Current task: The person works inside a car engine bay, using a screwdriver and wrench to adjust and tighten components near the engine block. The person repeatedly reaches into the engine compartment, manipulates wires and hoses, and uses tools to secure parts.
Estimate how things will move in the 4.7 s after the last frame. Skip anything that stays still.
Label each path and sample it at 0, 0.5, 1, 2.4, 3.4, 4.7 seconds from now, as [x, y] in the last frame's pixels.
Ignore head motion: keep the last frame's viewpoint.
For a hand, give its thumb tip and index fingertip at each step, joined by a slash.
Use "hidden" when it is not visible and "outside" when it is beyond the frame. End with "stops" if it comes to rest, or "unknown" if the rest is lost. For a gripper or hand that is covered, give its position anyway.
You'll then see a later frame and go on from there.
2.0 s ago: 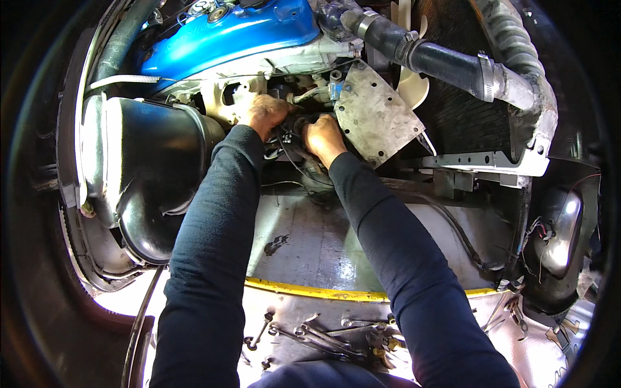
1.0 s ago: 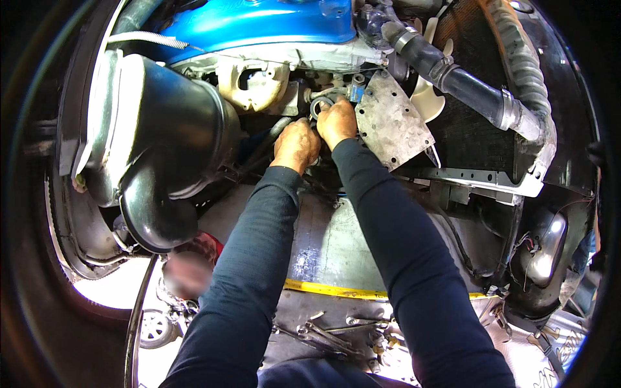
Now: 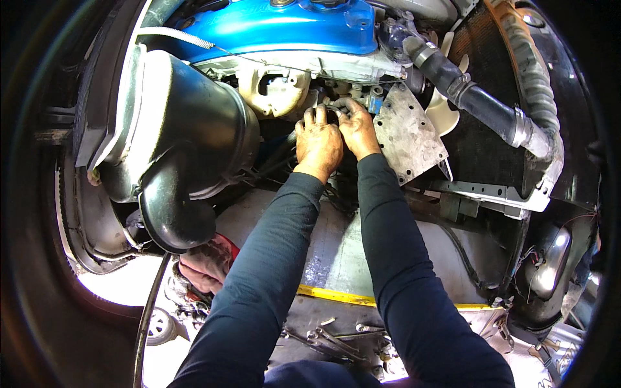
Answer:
thin blue and black wires: [327, 190] [322, 182] [317, 174] [326, 184] [316, 180] [324, 190]
left hand: [332, 140]/[331, 129] [331, 136]/[325, 128] [326, 113]/[319, 114] [335, 152]/[325, 144] [328, 131]/[311, 124] [327, 145]/[318, 139]
right hand: [339, 113]/[337, 106] [337, 114]/[331, 107] [328, 141]/[330, 142] [331, 121]/[337, 114] [335, 157]/[336, 156] [339, 120]/[340, 114]

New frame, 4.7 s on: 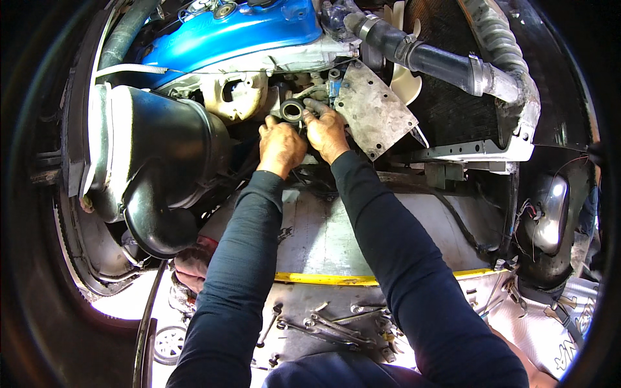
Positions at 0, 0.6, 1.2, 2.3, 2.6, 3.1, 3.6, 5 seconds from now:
black electrical tape roll: [292, 111] [296, 117] [296, 117] [292, 116] [303, 120] [288, 123] [292, 118] [288, 129]
thin blue and black wires: [305, 180] [294, 174] [292, 175] [297, 172] [294, 176] [311, 183] [302, 177] [318, 188]
left hand: [298, 137]/[290, 133] [295, 122]/[281, 118] [292, 118]/[278, 120] [291, 119]/[280, 119] [288, 127]/[278, 127] [306, 140]/[292, 127] [295, 121]/[280, 123] [303, 141]/[294, 138]
right hand: [305, 111]/[306, 104] [298, 128]/[297, 128] [298, 125]/[299, 123] [300, 136]/[304, 131] [303, 125]/[311, 123] [306, 117]/[300, 103] [303, 131]/[306, 126] [305, 119]/[298, 105]

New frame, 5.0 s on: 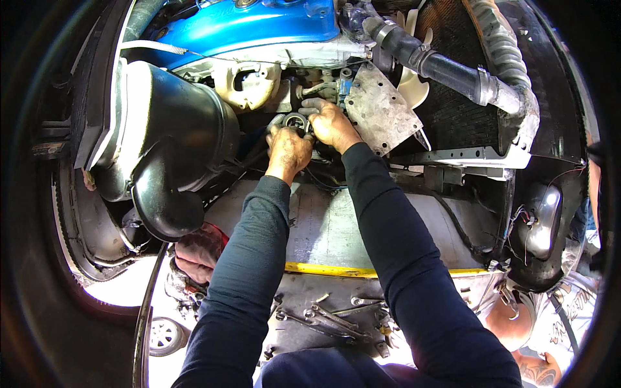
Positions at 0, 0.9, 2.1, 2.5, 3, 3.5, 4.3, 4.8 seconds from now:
black electrical tape roll: [295, 123] [312, 117] [297, 126] [309, 128] [321, 129] [303, 133] [294, 135] [317, 137]
left hand: [310, 136]/[300, 133] [307, 144]/[295, 136] [311, 154]/[296, 142] [311, 143]/[296, 141] [314, 157]/[304, 154] [313, 153]/[304, 142] [312, 159]/[299, 138] [310, 157]/[300, 149]
right hand: [313, 115]/[307, 101] [310, 120]/[314, 110] [314, 122]/[309, 116] [316, 139]/[318, 132] [314, 135]/[324, 130] [316, 129]/[307, 118] [308, 135]/[305, 131] [313, 152]/[314, 148]

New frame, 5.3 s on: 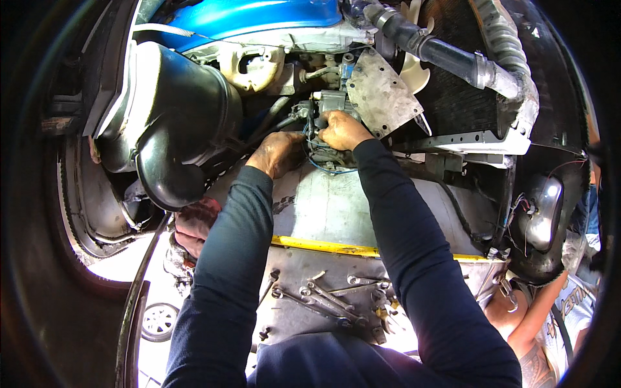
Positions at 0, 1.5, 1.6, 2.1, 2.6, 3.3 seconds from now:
black electrical tape roll: [321, 122] [317, 125] [317, 123] [297, 127] [317, 115] [295, 130]
thin blue and black wires: [321, 167] [318, 231] [328, 224] [332, 176] stops
left hand: [303, 136]/[309, 140] [297, 140]/[285, 131] [304, 140]/[297, 140] [313, 141]/[305, 140] [309, 141]/[304, 132] [312, 150]/[303, 149]
right hand: [319, 132]/[324, 124] [325, 130]/[325, 123] [324, 129]/[324, 122] [308, 119]/[311, 118] [309, 123]/[314, 117] [302, 128]/[311, 122]

